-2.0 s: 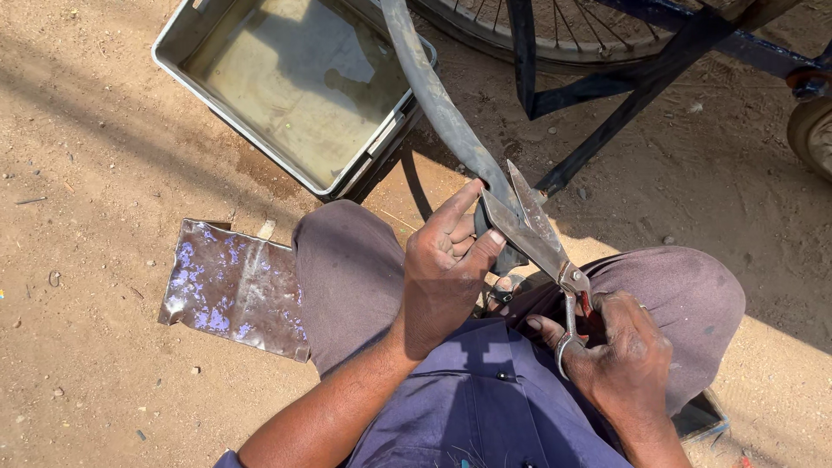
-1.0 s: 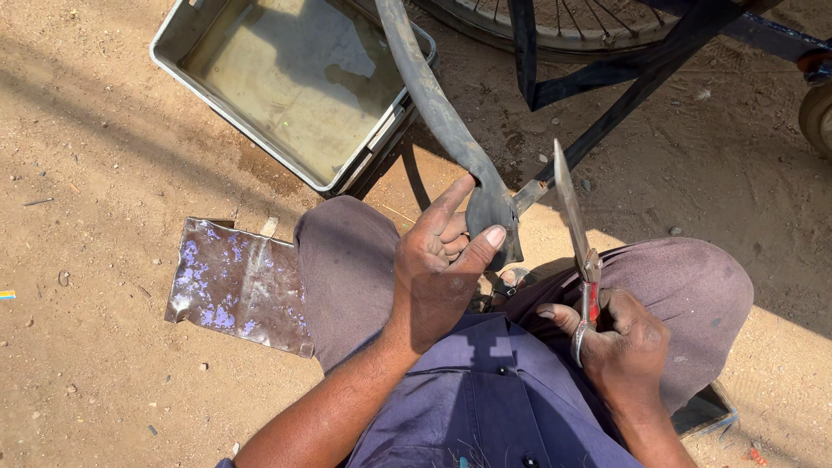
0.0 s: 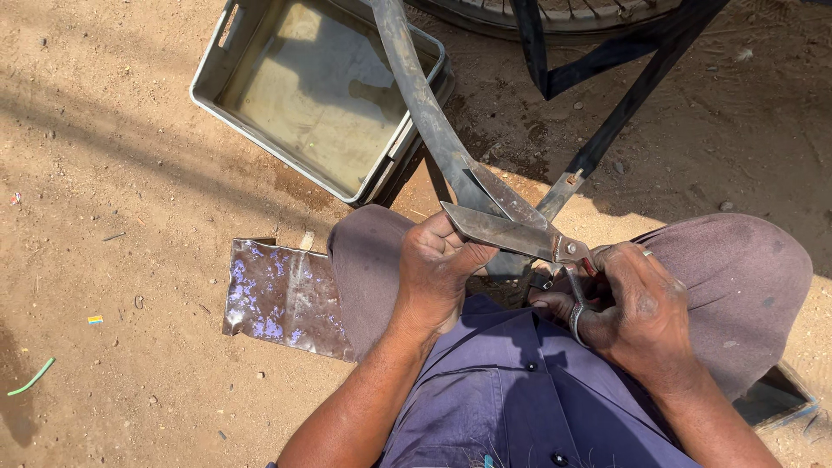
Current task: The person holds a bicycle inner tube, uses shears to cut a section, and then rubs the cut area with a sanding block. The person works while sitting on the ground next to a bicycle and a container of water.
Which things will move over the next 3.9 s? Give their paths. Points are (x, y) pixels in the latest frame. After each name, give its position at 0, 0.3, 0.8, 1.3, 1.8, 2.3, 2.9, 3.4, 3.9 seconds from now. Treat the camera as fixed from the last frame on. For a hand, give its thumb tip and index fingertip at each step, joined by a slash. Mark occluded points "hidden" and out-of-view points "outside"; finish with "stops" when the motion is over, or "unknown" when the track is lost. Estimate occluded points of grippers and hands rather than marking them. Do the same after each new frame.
bicycle inner tube: (462, 179) (465, 189) (450, 188) (446, 176) (442, 184) (445, 171) (449, 187) (423, 184) (428, 189)
metal shears: (549, 244) (580, 230) (537, 248) (539, 244) (553, 239) (542, 243) (576, 229) (524, 260) (538, 244)
left hand: (497, 242)/(492, 222) (492, 233)/(491, 212) (478, 240)/(475, 213) (477, 236)/(476, 210) (470, 227)/(466, 202) (473, 241)/(466, 207) (471, 234)/(467, 207) (458, 222)/(437, 190) (467, 230)/(443, 202)
right hand: (538, 310)/(590, 277) (564, 289)/(603, 283) (535, 315)/(588, 272) (538, 296)/(592, 277) (545, 305)/(602, 285) (540, 295)/(592, 280) (555, 286)/(595, 279) (524, 324)/(571, 305) (527, 315)/(575, 300)

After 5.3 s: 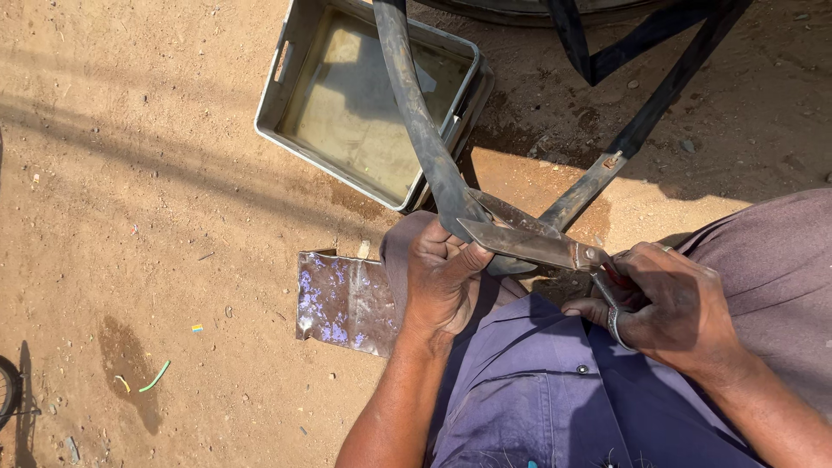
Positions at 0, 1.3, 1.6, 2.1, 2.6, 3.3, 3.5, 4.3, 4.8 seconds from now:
bicycle inner tube: (449, 192) (461, 198) (473, 215) (444, 207) (455, 186) (481, 218) (491, 222) (478, 201) (495, 212)
metal shears: (566, 252) (684, 218) (744, 274) (807, 331) (774, 324) hidden hidden hidden hidden
wooden sanding block: hidden hidden hidden hidden hidden outside (638, 285) (551, 327) (534, 164)
left hand: (488, 244)/(484, 217) (486, 239)/(481, 218) (509, 242)/(477, 211) (487, 230)/(478, 210) (476, 212)/(473, 188) (508, 268)/(503, 242) (518, 274)/(518, 265) (508, 265)/(512, 252) (521, 263)/(522, 257)
right hand: (568, 322)/(613, 285) (637, 293)/(671, 281) outside (764, 374)/(750, 367) (777, 376)/(794, 381) (764, 291)/(780, 254) (608, 284)/(652, 188) (504, 251)/(542, 152) (505, 118)/(565, 43)

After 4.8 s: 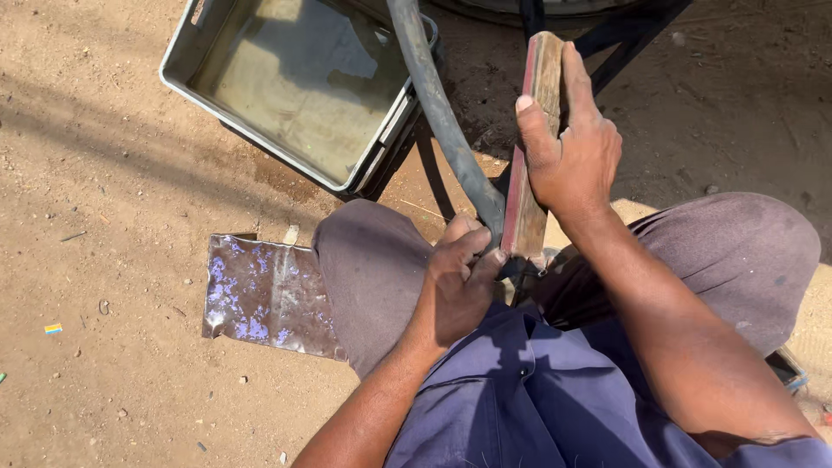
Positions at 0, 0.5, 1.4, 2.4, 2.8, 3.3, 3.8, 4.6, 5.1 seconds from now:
bicycle inner tube: (481, 191) (472, 175) (530, 186) (470, 187) (478, 188) (463, 198) (471, 183) (530, 186) (508, 195)
wooden sanding block: (533, 146) (568, 228) (578, 166) (539, 303) (527, 225) (567, 124) (552, 298) (572, 204) (613, 121)
left hand: (500, 244)/(502, 238) (496, 234)/(498, 228) (540, 248)/(541, 228) (490, 240)/(495, 228) (493, 247)/(493, 241) (487, 247)/(489, 235) (495, 240)/(499, 225) (532, 258)/(533, 241) (522, 263)/(530, 228)
right hand: (516, 94)/(583, 31) (541, 190)/(587, 108) (561, 127)/(619, 60) (509, 232)/(534, 156) (504, 194)/(533, 125) (553, 113)/(607, 51) (520, 228)/(536, 157) (551, 164)/(587, 104) (614, 74)/(690, 31)

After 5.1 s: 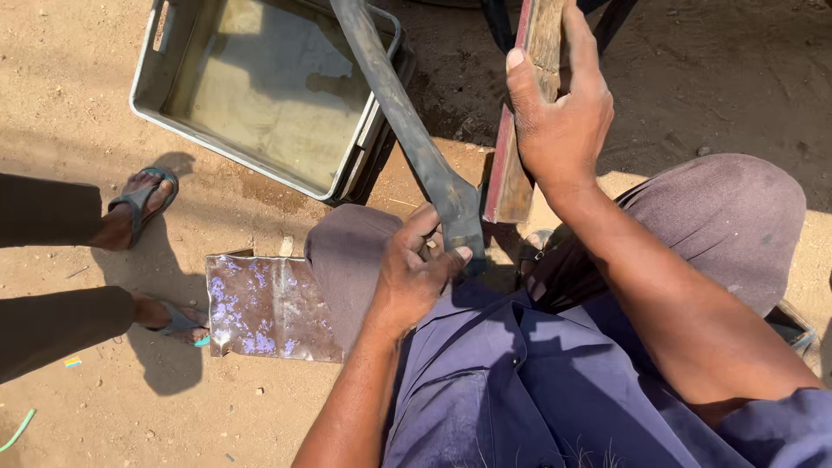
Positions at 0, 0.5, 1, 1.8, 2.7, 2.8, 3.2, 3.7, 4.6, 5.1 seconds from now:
bicycle inner tube: (449, 192) (422, 180) (445, 189) (433, 197) (410, 161) (422, 152) (453, 178) (442, 183) (443, 167) (463, 183)
wooden sanding block: (526, 104) (518, 280) (472, 154) (474, 121) (494, 257) (478, 210) (485, 167) (506, 112) (507, 277) (500, 142)
left hand: (475, 256)/(477, 220) (459, 243)/(463, 206) (461, 261)/(469, 220) (456, 263)/(443, 233) (446, 235)/(432, 192) (459, 245)/(442, 201) (463, 257)/(452, 200) (462, 249)/(457, 203) (471, 231)/(462, 200) (481, 235)/(475, 214)
right hand: (514, 60)/(578, 7) (471, 228)/(493, 150) (446, 123)/(479, 59) (459, 83)/(505, 29) (450, 230)/(466, 144) (445, 181)/(468, 102) (460, 131)/(491, 73) (496, 67)/(539, 29) (475, 224)/(497, 144) (479, 115)/(522, 53)

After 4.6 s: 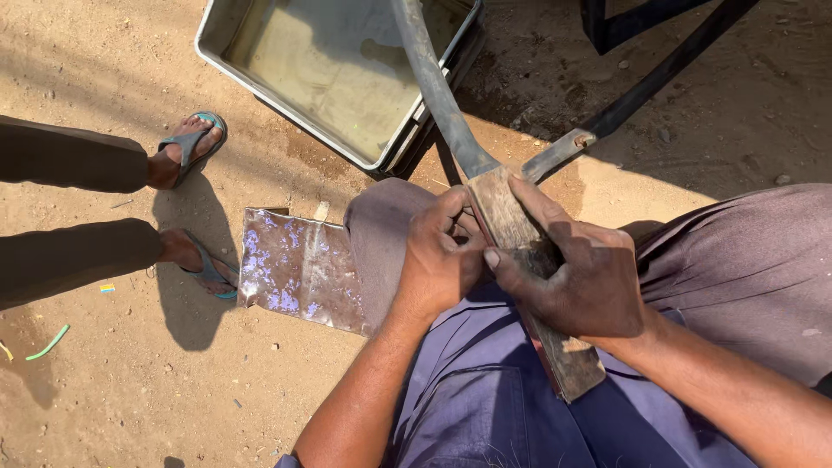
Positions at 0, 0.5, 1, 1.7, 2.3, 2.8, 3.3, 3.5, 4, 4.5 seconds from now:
bicycle inner tube: (472, 156) (492, 175) (461, 179) (454, 190) (441, 168) (446, 202) (417, 187) (455, 196) (434, 188) (434, 173)
wooden sanding block: (533, 279) (539, 134) (563, 134) (527, 107) (507, 240) (500, 129) (522, 183) (494, 156) (520, 119) (520, 284)
left hand: (496, 226)/(489, 193) (506, 231)/(502, 209) (481, 225)/(478, 217) (479, 236)/(479, 220) (474, 234)/(473, 226) (470, 243)/(468, 239) (446, 230)/(448, 214) (471, 244)/(473, 233) (460, 232)/(463, 219) (455, 219)/(461, 212)
right hand: (503, 220)/(536, 136) (520, 103)/(574, 38) (529, 126)/(582, 62) (512, 93)/(569, 36) (476, 210)/(499, 131) (482, 95)/(530, 35) (490, 151)/(528, 87) (475, 125)/(509, 72) (499, 96)/(546, 37) (475, 228)/(497, 148)

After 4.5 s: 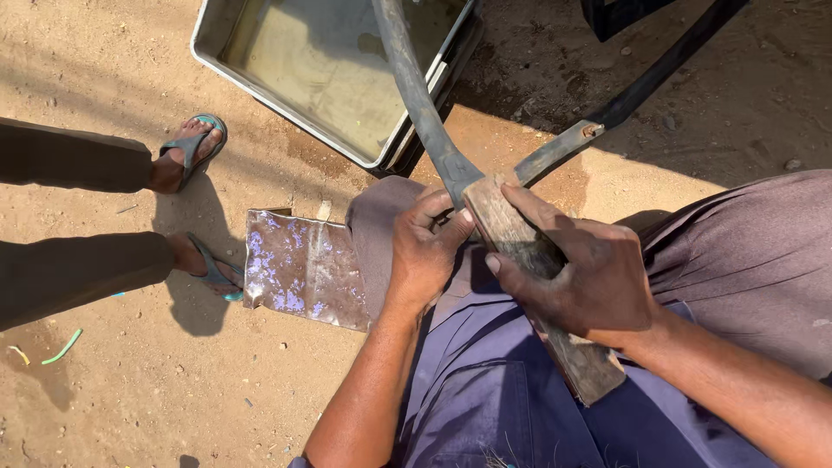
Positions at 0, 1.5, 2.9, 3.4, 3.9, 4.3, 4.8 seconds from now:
bicycle inner tube: (455, 169) (479, 168) (462, 169) (464, 169) (461, 188) (449, 189) (444, 169)
wooden sanding block: (541, 286) (565, 259) (560, 235) (522, 226) (538, 105) (542, 109) (538, 248)
left hand: (476, 216)/(481, 210) (496, 224)/(497, 201) (483, 228)/(480, 205) (489, 244)/(481, 228) (484, 242)/(478, 220) (477, 241)/(473, 218) (467, 228)/(465, 204)
right hand: (496, 227)/(523, 145) (525, 195)/(563, 120) (520, 205)/(552, 117) (486, 192)/(519, 112) (530, 89)/(571, 33) (531, 87)/(585, 21) (505, 197)/(539, 117)

